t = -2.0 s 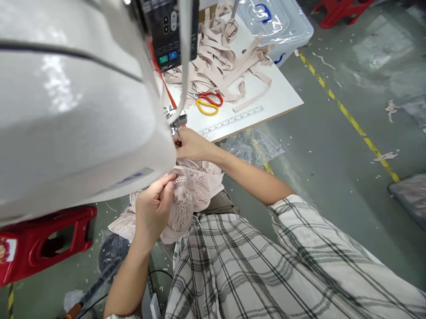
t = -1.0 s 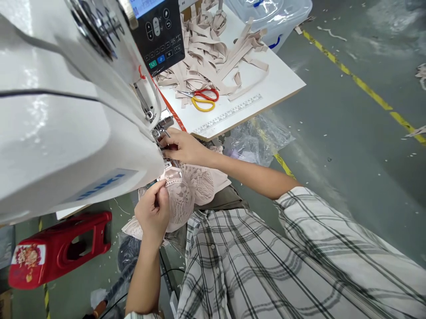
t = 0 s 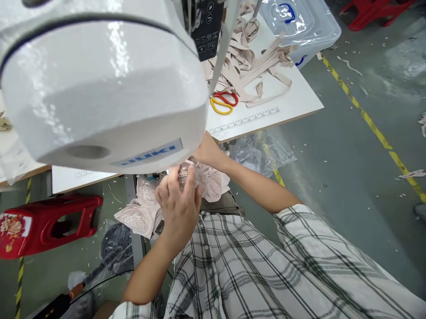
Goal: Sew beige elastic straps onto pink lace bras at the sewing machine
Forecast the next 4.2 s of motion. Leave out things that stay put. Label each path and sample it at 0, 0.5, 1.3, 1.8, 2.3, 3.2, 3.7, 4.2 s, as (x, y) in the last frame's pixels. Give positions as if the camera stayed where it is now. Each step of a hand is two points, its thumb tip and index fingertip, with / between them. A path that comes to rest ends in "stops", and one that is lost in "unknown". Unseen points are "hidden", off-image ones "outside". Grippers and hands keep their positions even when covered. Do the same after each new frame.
pink lace bra: (190, 179) (189, 176) (197, 177) (193, 179) (188, 181) (205, 211) (228, 213) (208, 206)
beige elastic strap: hidden hidden hidden hidden hidden (191, 159) (215, 167) (228, 209)
left hand: (199, 187)/(193, 168) (198, 183)/(194, 164) (200, 182)/(194, 162) (168, 179)/(161, 168) (166, 179)/(165, 170) (203, 199)/(205, 195) (229, 200)/(223, 203) (200, 195)/(191, 204)
right hand: (182, 144)/(182, 143) (180, 141)/(179, 140) (183, 139)/(180, 139) (180, 141)/(180, 140) (180, 143)/(178, 141) (192, 161)/(196, 162) (221, 173)/(218, 174) (218, 225)/(216, 221)

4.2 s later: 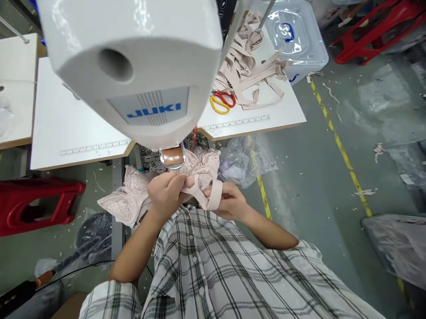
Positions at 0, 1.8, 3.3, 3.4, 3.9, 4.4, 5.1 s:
pink lace bra: (196, 191) (176, 176) (186, 200) (186, 203) (183, 202) (179, 197) (186, 191)
beige elastic strap: (214, 195) (218, 147) (181, 183) (179, 185) (175, 186) (174, 181) (182, 174)
left hand: (190, 179)/(181, 188) (148, 170)/(145, 164) (174, 187)/(178, 186) (174, 186)/(177, 187) (171, 185)/(172, 188) (173, 178)/(174, 179) (176, 181)/(178, 179)
right hand: (203, 209)/(201, 205) (222, 143)/(227, 141) (184, 194)/(182, 196) (182, 194)/(182, 196) (179, 193)/(179, 194) (179, 185)/(174, 187) (184, 169)/(181, 173)

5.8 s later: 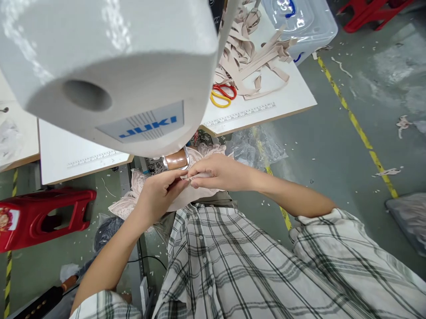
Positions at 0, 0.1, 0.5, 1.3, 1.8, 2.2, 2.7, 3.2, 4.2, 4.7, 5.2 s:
pink lace bra: (191, 193) (192, 192) (191, 183) (186, 178) (195, 174) (196, 170) (197, 169) (195, 169) (173, 223) (157, 211) (170, 196)
beige elastic strap: (188, 175) (187, 175) (182, 163) (183, 155) hidden hidden hidden hidden (170, 175) (169, 194) (181, 191)
left hand: (188, 182)/(189, 180) (186, 179)/(185, 184) (171, 173)/(174, 168) (159, 171)/(176, 166) (173, 171)/(177, 158) (174, 168)/(177, 165) (173, 168)/(176, 162) (171, 170)/(174, 161) (153, 195)/(161, 200) (150, 205)/(149, 204) (159, 185)/(164, 185)
right hand: (192, 183)/(188, 185) (191, 182)/(186, 183) (184, 160)/(188, 167) (188, 166)/(180, 160) (189, 152)/(177, 146) (186, 147)/(173, 144) (185, 146)/(173, 143) (186, 147)/(174, 139) (172, 216)/(172, 214) (159, 201)/(163, 199) (177, 208)/(177, 206)

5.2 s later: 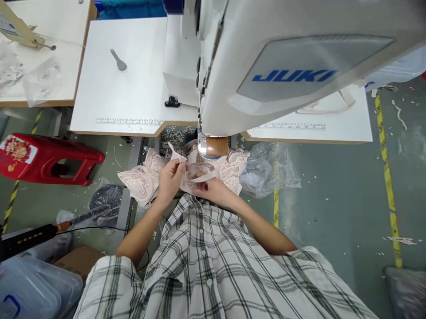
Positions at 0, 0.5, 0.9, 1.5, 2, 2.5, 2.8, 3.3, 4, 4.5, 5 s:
pink lace bra: (190, 177) (201, 182) (215, 173) (209, 179) (207, 184) (208, 184) (203, 181) (203, 176) (208, 176) (238, 173) (233, 157)
red and yellow scissors: (340, 67) (340, 67) (340, 67) (284, 147) (235, 183) (233, 186) (223, 182) (236, 183) (291, 98) stops
beige elastic strap: (203, 176) (202, 195) (221, 181) (215, 188) hidden hidden hidden hidden hidden (235, 139) hidden
beige elastic strap: hidden hidden hidden (304, 132) (285, 135) stops
left hand: (185, 163)/(188, 165) (199, 167)/(201, 175) (209, 158)/(204, 170) (207, 162)/(206, 171) (205, 169)/(207, 178) (207, 162)/(203, 172) (202, 160)/(201, 169) (191, 158)/(194, 161) (200, 164)/(192, 170) (220, 154)/(218, 164) (216, 148)/(215, 142)
right hand: (192, 191)/(191, 189) (201, 169)/(199, 162) (239, 139)/(230, 137) (270, 153)/(271, 141) (225, 190)/(223, 176) (225, 196)/(227, 179) (217, 188)/(217, 174) (234, 187)/(231, 177) (221, 214)/(210, 193) (238, 137)/(240, 142) (227, 118)/(223, 115)

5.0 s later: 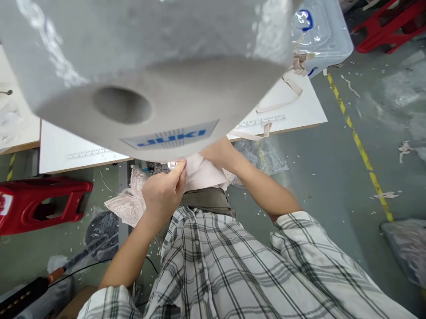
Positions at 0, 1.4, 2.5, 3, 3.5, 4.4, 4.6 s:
pink lace bra: (202, 175) (198, 174) (194, 185) (207, 208) (199, 233) (210, 208) (210, 208)
beige elastic strap: hidden hidden (204, 159) (232, 207) (180, 205) (235, 199) (235, 201)
beige elastic strap: (253, 136) (253, 136) (253, 136) (253, 136) (253, 136) (220, 130) (218, 126)
left hand: (182, 171)/(183, 162) (173, 170)/(175, 164) (173, 180)/(175, 174) (188, 200)/(192, 201) (183, 226)/(175, 238) (208, 198)/(198, 208) (208, 197)/(201, 206)
right hand: (186, 139)/(183, 136) (187, 137)/(185, 137) (200, 162)/(199, 163) (206, 230)/(202, 226) (237, 186)/(229, 184) (226, 133)/(225, 130) (225, 133)/(223, 130)

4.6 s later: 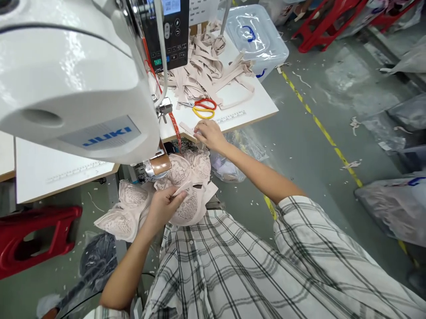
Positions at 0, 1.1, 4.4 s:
pink lace bra: (189, 202) (182, 209) (170, 188)
beige elastic strap: (209, 191) (200, 200) (191, 186)
beige elastic strap: (189, 130) (190, 176) hidden
left hand: (185, 192)/(181, 202) (174, 191)/(169, 204) (155, 172)/(159, 167)
right hand: (195, 135)/(194, 133) (184, 175)/(188, 183) unknown

